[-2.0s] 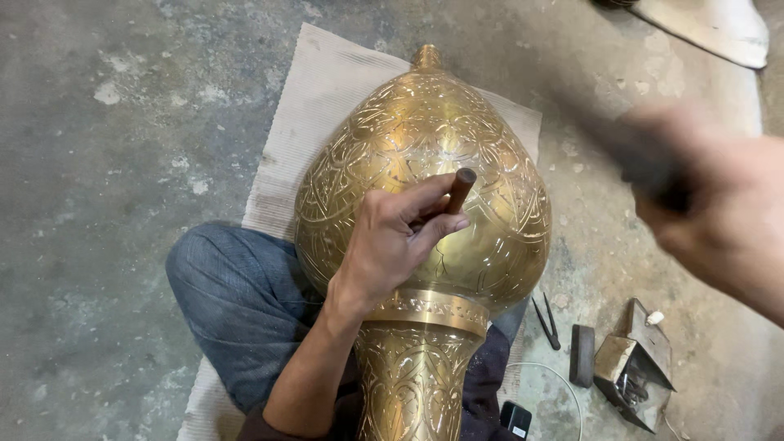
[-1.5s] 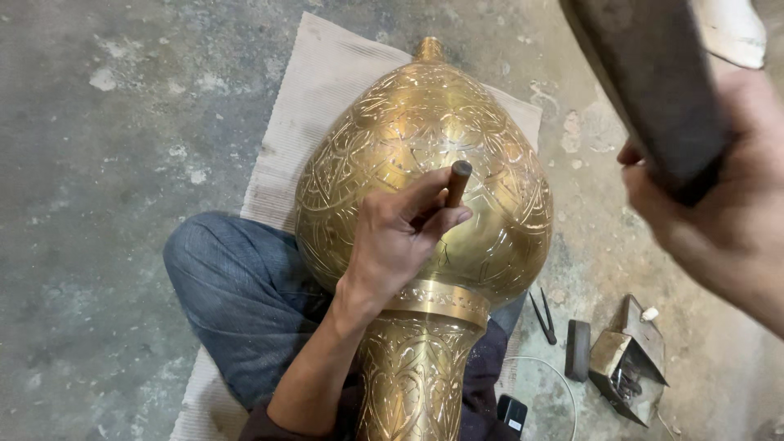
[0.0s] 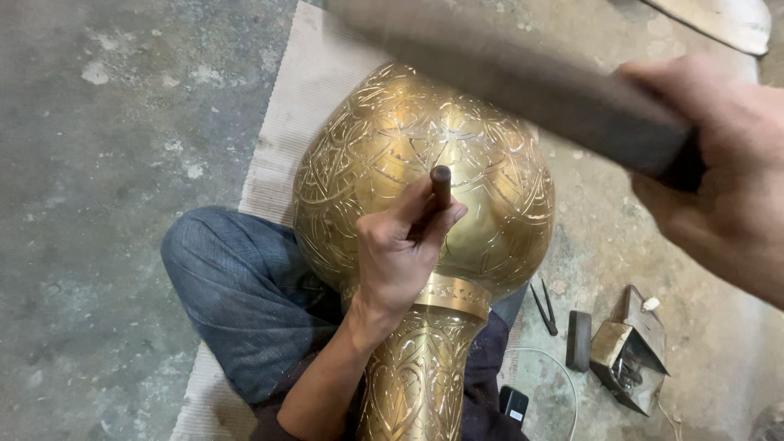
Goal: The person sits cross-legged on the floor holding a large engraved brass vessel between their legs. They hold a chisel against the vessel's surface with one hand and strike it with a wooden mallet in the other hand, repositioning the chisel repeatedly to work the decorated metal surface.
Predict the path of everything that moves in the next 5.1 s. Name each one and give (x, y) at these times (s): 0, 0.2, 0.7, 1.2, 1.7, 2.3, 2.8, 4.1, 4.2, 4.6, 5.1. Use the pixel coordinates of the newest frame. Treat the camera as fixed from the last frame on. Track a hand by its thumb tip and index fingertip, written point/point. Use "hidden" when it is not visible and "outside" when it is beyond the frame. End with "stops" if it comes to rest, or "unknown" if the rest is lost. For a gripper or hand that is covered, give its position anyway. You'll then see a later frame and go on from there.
small chisel with orange-brown handle: (440, 194) (436, 196) (453, 198) (470, 201) (486, 204) (471, 201) (462, 203) (436, 225) (436, 234) (435, 226) (429, 232)
flat dark wooden mallet: (539, 96) (519, 147) (497, 187) (501, 198) (651, 155) (602, 197) (597, 188) (518, 196) (517, 202) (536, 158) (593, 139)
left hand: (461, 205)/(449, 191) (458, 206)/(450, 198) (447, 219)/(440, 207) (443, 222)/(440, 212) (482, 223)/(488, 207) (473, 222)/(478, 197) (468, 216)/(472, 190) (458, 235)/(451, 224) (458, 238)/(454, 226) (453, 234)/(449, 227) (450, 241)/(439, 233)
right hand: (638, 155)/(616, 100) (625, 144)/(604, 117) (611, 148)/(567, 127) (621, 169)/(575, 143) (678, 221)/(690, 178) (665, 235)/(650, 194) (650, 204)/(641, 181) (635, 211)/(610, 177) (630, 205)/(605, 176) (627, 212)/(592, 183) (630, 218)/(591, 188)

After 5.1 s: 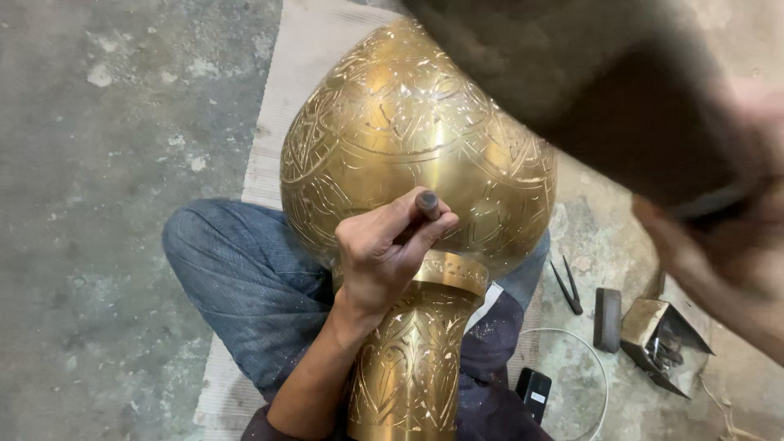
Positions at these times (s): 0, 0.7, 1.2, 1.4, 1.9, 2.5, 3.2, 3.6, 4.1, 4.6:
small chisel with orange-brown handle: (428, 209) hidden hidden hidden (313, 180) (311, 116) (360, 46) (329, 32) (252, 109) (302, 85)
flat dark wooden mallet: (600, 92) (519, 184) (514, 209) (521, 220) (590, 178) (541, 140) (564, 132) (580, 120) (579, 117) (580, 158)
left hand: (450, 218)/(439, 210) (438, 221)/(432, 212) (433, 233)/(423, 224) (425, 228)/(420, 223) (336, 178)/(317, 170) (340, 78)/(317, 76) (400, 12)/(386, 10) outside (254, 59)/(252, 65) (313, 57)/(306, 49)
right hand: (648, 179)/(600, 147) (655, 199)/(612, 170) (648, 199)/(601, 173) (655, 219)/(607, 172) (535, 223)/(562, 199) (488, 187)/(522, 158) (492, 167)/(525, 137) (511, 155)/(537, 124) (513, 134)/(541, 123) (532, 180)/(554, 170)

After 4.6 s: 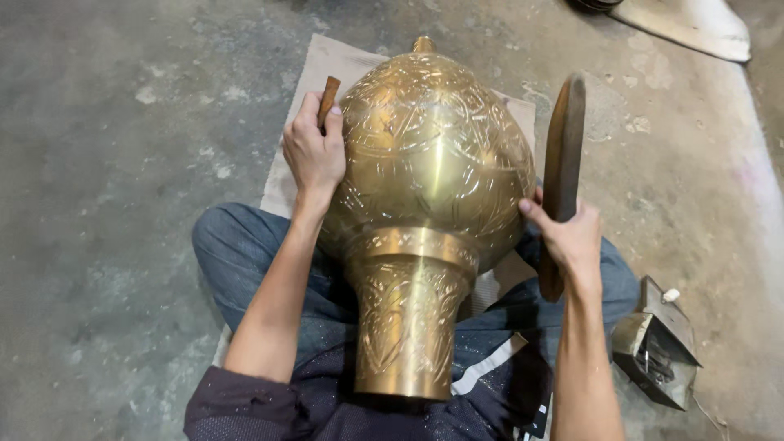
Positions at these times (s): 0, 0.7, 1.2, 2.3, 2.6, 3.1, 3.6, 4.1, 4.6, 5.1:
engraved brass vessel: (420, 196) (434, 213) (431, 213) (437, 201) stops
small chisel with orange-brown handle: (327, 104) (394, 153) (355, 158) (407, 186) (415, 187) (428, 193) (425, 186) (431, 189) (434, 191) (439, 191)
flat dark wooden mallet: (561, 181) (560, 282) (541, 277) (568, 314) (555, 266) (546, 165) (519, 137) (526, 111) (521, 120) (550, 105)
left hand: (339, 81)/(333, 77) (395, 155)/(390, 167) (361, 162)/(364, 160) (427, 193)/(411, 170) (435, 192)/(417, 163) (446, 197)/(434, 167) (446, 197)/(439, 180) (448, 199)/(443, 189) (446, 207)/(444, 196) (448, 207)/(446, 185)
right hand: (520, 199)/(539, 193) (525, 299)/(535, 284) (506, 297)/(517, 280) (526, 334)/(534, 337) (590, 304)/(603, 283) (628, 161)/(620, 128) (607, 142)/(584, 121) (584, 138)/(565, 95) (602, 169)/(599, 140) (604, 169)/(602, 136)

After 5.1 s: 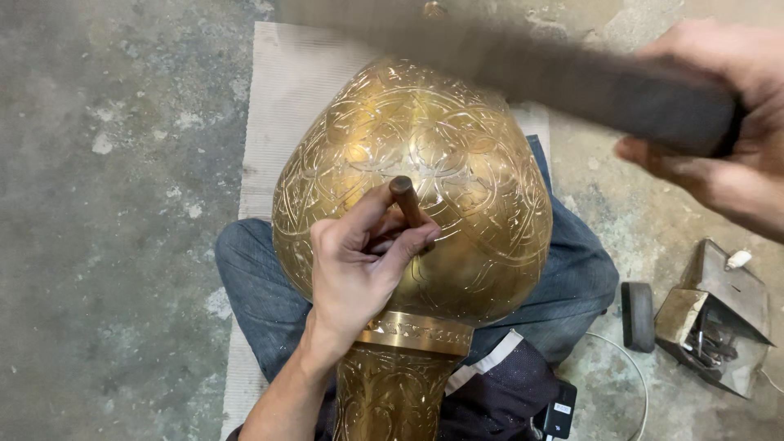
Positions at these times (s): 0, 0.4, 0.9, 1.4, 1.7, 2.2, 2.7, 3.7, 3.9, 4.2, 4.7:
small chisel with orange-brown handle: (410, 208) (411, 210) (411, 214) (416, 213) (419, 214) (415, 208) (413, 209) (423, 218) (424, 223) (426, 224) (427, 235)
flat dark wooden mallet: (539, 74) (536, 150) (525, 163) (524, 169) (536, 162) (523, 165) (610, 112) (542, 136) (505, 184) (506, 185) (493, 199)
left hand: (424, 225)/(417, 200) (422, 226)/(416, 214) (420, 228)/(413, 217) (428, 233)/(424, 216) (431, 232)/(428, 215) (426, 231)/(415, 213) (423, 230)/(415, 211) (425, 237)/(431, 201) (429, 240)/(431, 212) (426, 247)/(431, 219) (425, 253)/(434, 222)
right hand: (621, 152)/(614, 110) (637, 165)/(605, 132) (628, 160)/(595, 126) (637, 177)/(607, 157) (636, 171)/(612, 145) (631, 182)/(608, 145) (618, 204)/(586, 145) (612, 205)/(609, 168) (618, 208)/(589, 180) (617, 215)/(598, 188) (608, 240)/(586, 197)

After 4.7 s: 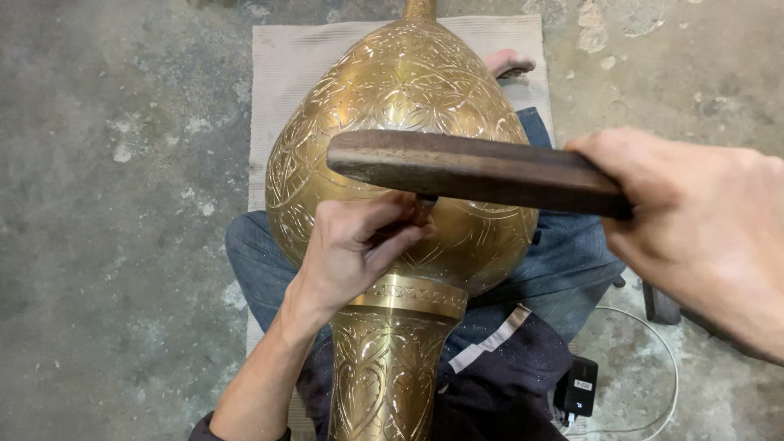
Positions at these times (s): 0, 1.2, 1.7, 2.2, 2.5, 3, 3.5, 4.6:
small chisel with orange-brown handle: (424, 211) (423, 222) (422, 224) (425, 202) (427, 187) (431, 161) (493, 197) (499, 205)
flat dark wooden mallet: (490, 172) (534, 123) (515, 189) (539, 228) (559, 262) (616, 222) (546, 260) (602, 253)
left hand: (424, 229)/(430, 197) (426, 239)/(428, 209) (427, 240)/(431, 223) (429, 251)/(435, 228) (426, 260)/(429, 239) (438, 188)/(447, 160) (480, 223)/(519, 195) (486, 230)/(514, 210)
right hand: (610, 201)/(584, 159) (598, 217)/(585, 166) (618, 233)/(599, 182) (629, 244)/(618, 195) (646, 266)/(632, 213) (585, 265)/(602, 241) (549, 300)/(570, 264) (591, 283)/(615, 256)

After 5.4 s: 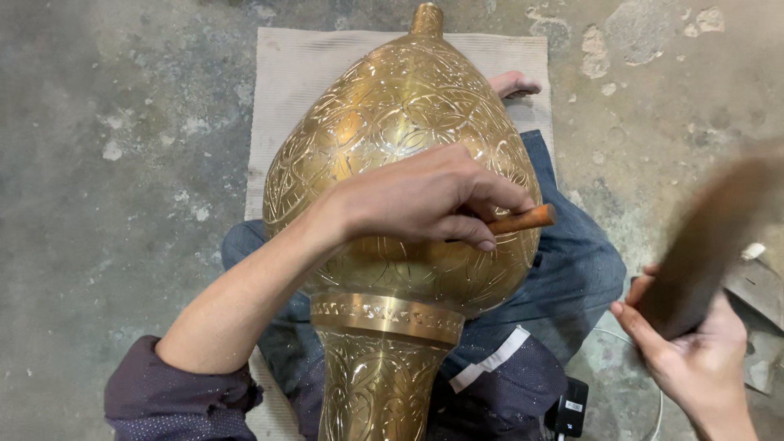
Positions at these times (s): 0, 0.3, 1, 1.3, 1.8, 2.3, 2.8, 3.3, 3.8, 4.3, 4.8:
small chisel with orange-brown handle: (505, 224) (508, 222) (510, 218) (511, 219) (511, 220) (509, 223) (506, 228) (507, 227) (505, 231) (503, 236) (499, 241)
flat dark wooden mallet: (704, 251) (638, 259) (705, 260) (709, 250) (629, 245) (743, 206) (748, 223) (670, 213) (597, 214) (666, 219) (738, 263)
left hand: (498, 252)/(526, 229) (499, 249)/(532, 225) (501, 243)/(527, 223) (505, 245)/(533, 222) (498, 242)/(530, 217) (498, 248)/(513, 229) (499, 249)/(517, 231) (496, 250)/(519, 227) (499, 251)/(519, 228) (492, 256)/(516, 239) (492, 259)/(513, 248)
right hand: (620, 306)/(653, 279) (643, 302)/(672, 270) (670, 292)/(698, 261) (665, 300)/(691, 263) (663, 295)/(669, 262) (630, 274)/(655, 229) (637, 251)/(673, 210) (634, 265)/(647, 230) (638, 264)/(648, 222) (619, 260)/(641, 220) (628, 261)/(661, 234)

